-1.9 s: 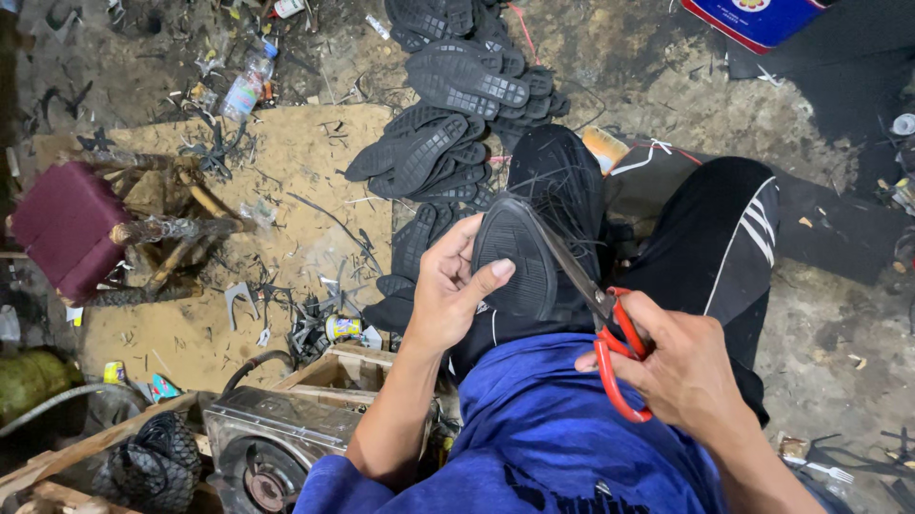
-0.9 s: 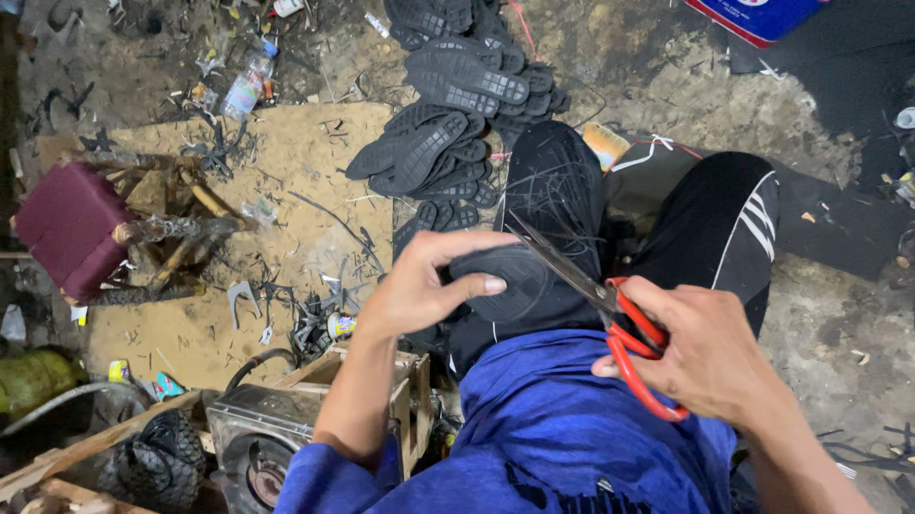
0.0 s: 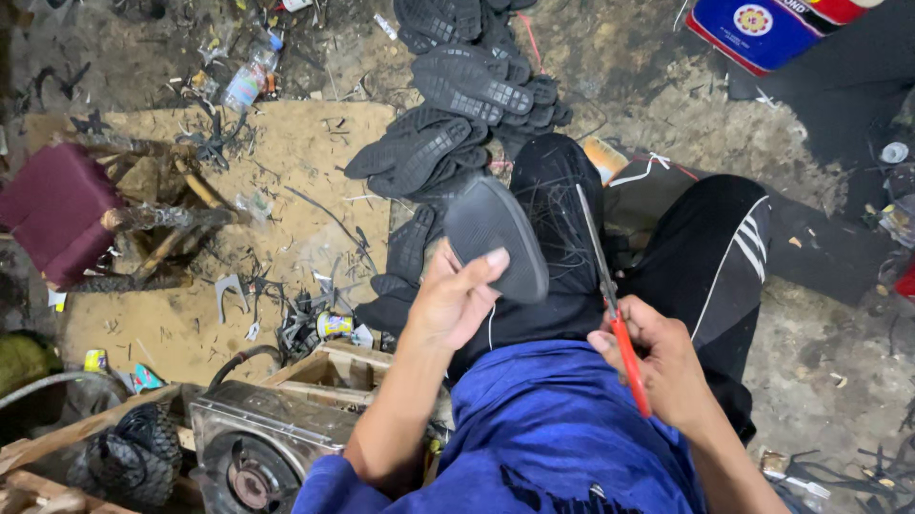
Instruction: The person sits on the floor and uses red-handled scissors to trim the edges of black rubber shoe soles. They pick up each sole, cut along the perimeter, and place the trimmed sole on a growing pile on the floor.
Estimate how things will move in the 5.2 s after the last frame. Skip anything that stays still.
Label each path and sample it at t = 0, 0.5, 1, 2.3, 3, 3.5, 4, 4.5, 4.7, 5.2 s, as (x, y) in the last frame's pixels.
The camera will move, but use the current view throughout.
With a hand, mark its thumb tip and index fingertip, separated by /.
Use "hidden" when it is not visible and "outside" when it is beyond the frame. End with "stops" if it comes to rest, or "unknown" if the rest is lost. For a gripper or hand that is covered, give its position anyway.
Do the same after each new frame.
red-handled scissors: (613, 308) (584, 306) (588, 314) (582, 307) (593, 319) (587, 311) (578, 308) (577, 315) (576, 317) (592, 320)
black rubber shoe sole: (496, 240) (469, 222) (467, 221) (484, 226) (477, 216) (496, 236) (487, 235) (497, 245) (500, 256) (522, 268)
left hand: (499, 254)/(502, 215) (488, 244)/(456, 204) (495, 250)/(468, 209) (519, 269)/(493, 201) (503, 262)/(480, 190) (523, 270)/(495, 198) (504, 255)/(479, 194) (511, 264)/(481, 197) (512, 266)/(495, 208) (511, 260)/(493, 196)
right hand: (594, 336)/(610, 339) (555, 357)/(596, 294) (557, 365)/(607, 327) (550, 360)/(594, 302) (564, 370)/(610, 341) (563, 362)/(606, 328) (554, 366)/(591, 305) (560, 363)/(596, 348) (560, 357)/(596, 343) (568, 357)/(597, 346)

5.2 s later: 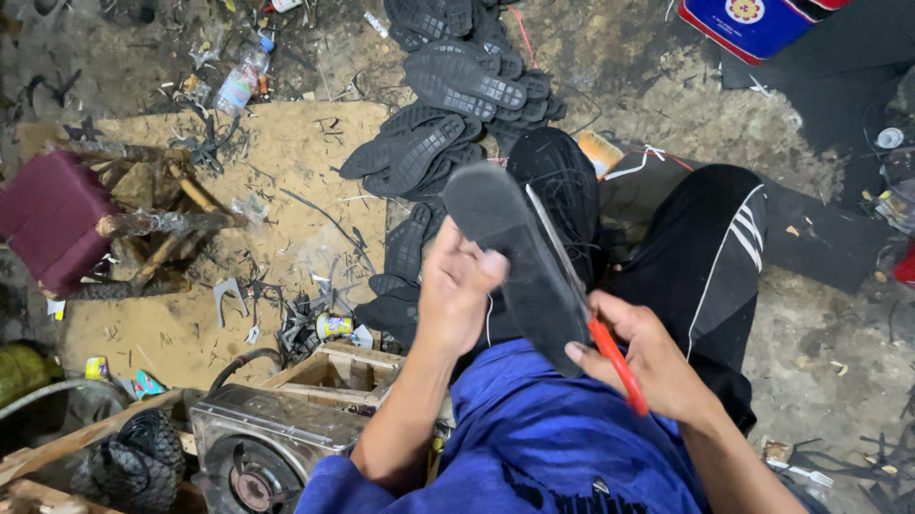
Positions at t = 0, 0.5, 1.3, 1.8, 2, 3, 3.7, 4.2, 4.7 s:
red-handled scissors: (589, 314) (575, 303) (573, 298) (602, 308) (608, 289) (583, 326) (578, 331) (608, 289) (714, 221)
black rubber shoe sole: (518, 264) (491, 254) (504, 266) (505, 269) (509, 269) (492, 266) (499, 273) (509, 278) (521, 274)
left hand: (506, 256)/(487, 192) (479, 244)/(471, 211) (493, 260)/(491, 231) (478, 246)/(485, 210) (479, 245)/(487, 211) (493, 261)/(471, 208) (498, 270)/(483, 221) (512, 280)/(497, 229) (527, 310)/(520, 257)
right hand: (567, 352)/(595, 339) (553, 360)/(590, 293) (547, 354)/(592, 291) (561, 334)/(587, 314) (558, 329)/(603, 292) (573, 367)/(596, 346) (563, 367)/(596, 356) (574, 353)/(589, 312) (614, 274)/(650, 252)

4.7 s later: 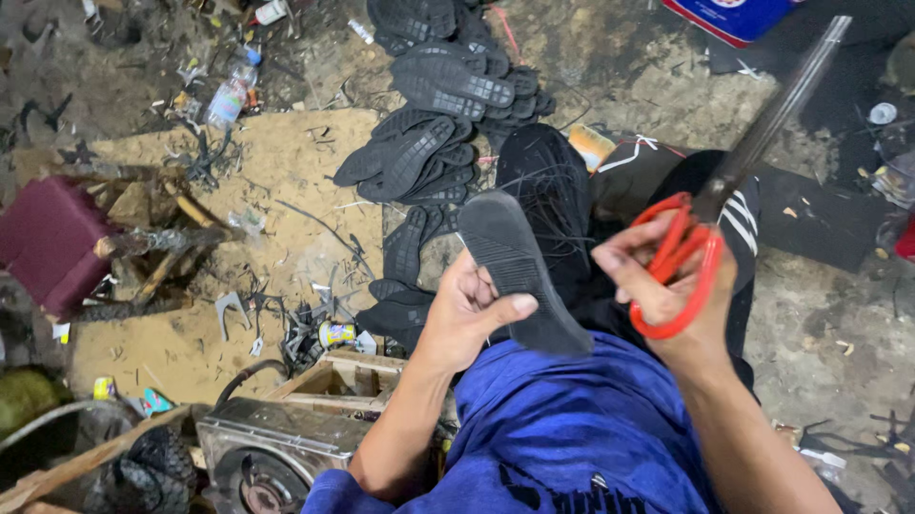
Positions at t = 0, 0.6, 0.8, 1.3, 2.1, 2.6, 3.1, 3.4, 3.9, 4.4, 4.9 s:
red-handled scissors: (706, 207) (564, 286) (562, 285) (581, 300) (585, 309) (629, 283) (575, 290) (570, 286) (589, 303) (575, 297) (590, 313)
black rubber shoe sole: (518, 271) (506, 270) (504, 271) (483, 264) (483, 278) (393, 100) (437, 232) (467, 236) (441, 212) (446, 217) (452, 213)
left hand: (525, 306)/(515, 255) (498, 273)/(499, 243) (498, 275)/(499, 245) (477, 270)/(485, 228) (471, 284)/(492, 243) (372, 227)/(356, 196) (476, 246)/(471, 234) (487, 256)/(472, 225) (462, 245)/(437, 198) (479, 251)/(446, 210) (482, 263)/(453, 204)
right hand: (609, 266)/(644, 242) (539, 360)/(578, 271) (532, 357)/(575, 267) (560, 360)/(603, 298) (580, 371)/(608, 308) (608, 324)/(628, 308) (544, 356)/(584, 276) (535, 352)/(581, 265) (572, 359)/(588, 327) (547, 355)/(588, 295) (583, 362)/(619, 342)

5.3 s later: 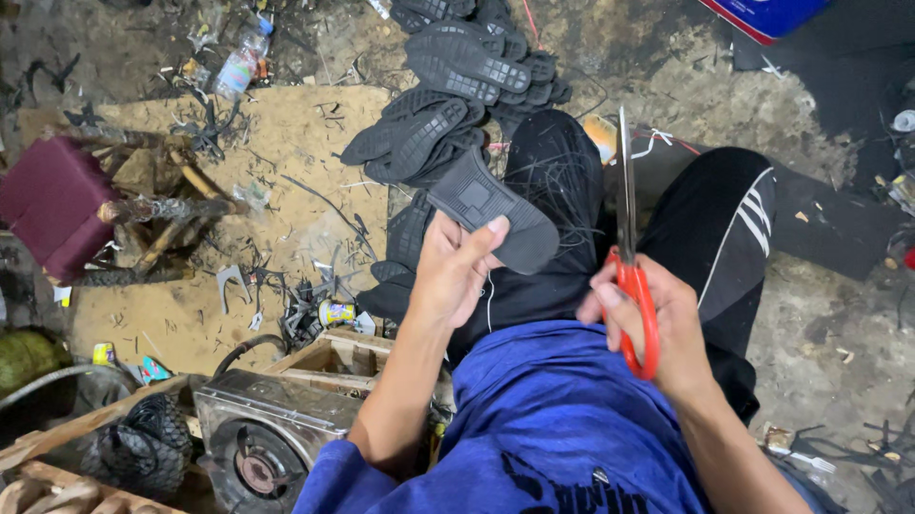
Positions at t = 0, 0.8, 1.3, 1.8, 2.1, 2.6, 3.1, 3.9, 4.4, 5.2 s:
red-handled scissors: (626, 260) (652, 266) (680, 212) (583, 278) (585, 279) (590, 294) (598, 293) (641, 291) (623, 276) (649, 257)
black rubber shoe sole: (493, 211) (490, 212) (552, 320) (521, 264) (519, 256) (494, 253) (492, 250) (558, 260) (511, 227) (519, 271)
left hand: (498, 226)/(491, 194) (459, 221)/(457, 178) (565, 321)/(579, 271) (516, 256)/(514, 216) (517, 266)/(518, 225) (487, 264)/(500, 207) (475, 264)/(498, 211) (520, 227)/(509, 205) (527, 242)/(523, 211) (520, 303)/(526, 227)
right hand: (603, 291)/(599, 287) (599, 302)/(621, 285) (605, 276)/(630, 251) (557, 338)/(596, 268) (554, 333)/(597, 262) (566, 349)/(611, 290) (583, 345)/(623, 293) (592, 324)/(607, 297) (600, 311)/(626, 299) (626, 301)/(690, 258)

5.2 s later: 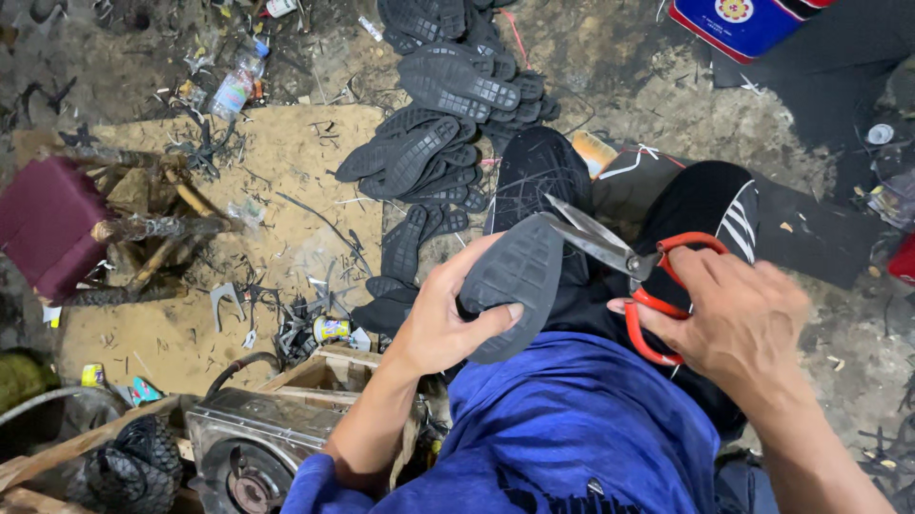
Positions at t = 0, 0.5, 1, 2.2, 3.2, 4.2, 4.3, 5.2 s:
red-handled scissors: (639, 267) (646, 274) (646, 282) (729, 283) (750, 239) (722, 273) (711, 292) (679, 288)
black rubber shoe sole: (512, 283) (492, 292) (476, 301) (571, 263) (371, 281) hidden hidden hidden
left hand: (514, 315)/(518, 239) (483, 323)/(506, 250) (462, 327)/(499, 259) (506, 228)/(495, 191) (357, 274)/(338, 254) (435, 223)/(430, 234) (440, 221)/(414, 212) (390, 211)/(405, 202)
right hand: (618, 312)/(678, 267) (643, 314)/(693, 263) (663, 325)/(692, 267) (663, 312)/(683, 294) (691, 272)/(701, 262) (674, 306)/(680, 290) (668, 321)/(677, 306) (633, 318)/(639, 302)

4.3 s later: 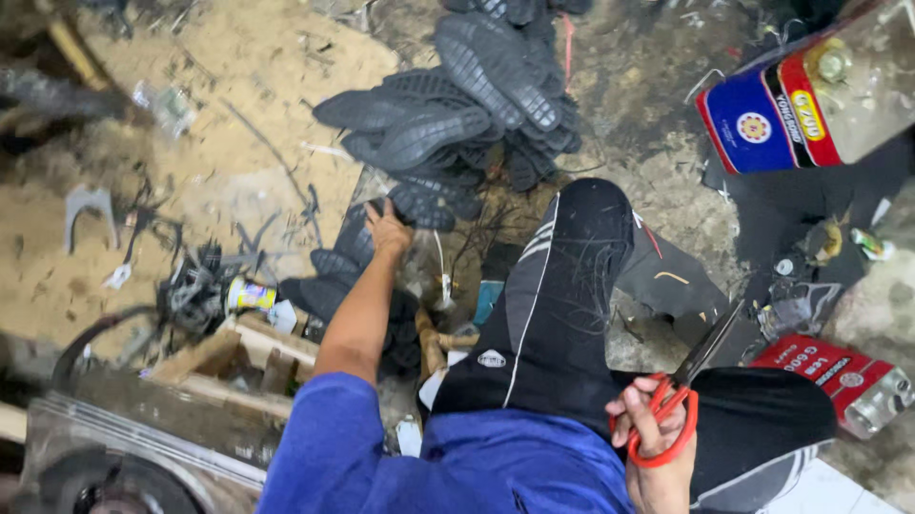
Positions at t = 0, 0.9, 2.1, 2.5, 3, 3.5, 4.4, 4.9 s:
red-handled scissors: (678, 383) (654, 372) (601, 375) (597, 394) (594, 397) (593, 395) (587, 388) (608, 404)
black rubber shoe sole: (417, 204) (413, 236) (525, 286) (529, 298) (509, 280) (533, 293) (548, 327) (564, 361)
left hand: (423, 213)/(393, 191) (392, 197)/(410, 190) (523, 295)/(513, 238) (532, 305)/(520, 258) (516, 303)/(499, 267) (542, 324)/(537, 272) (553, 345)/(552, 302) (555, 329)/(556, 286)
right hand: (634, 397)/(641, 384) (606, 386)/(611, 370) (573, 412)/(590, 397) (568, 444)/(609, 388) (566, 449)/(605, 401) (570, 450)/(602, 401) (562, 433)/(594, 409) (578, 435)/(586, 409)

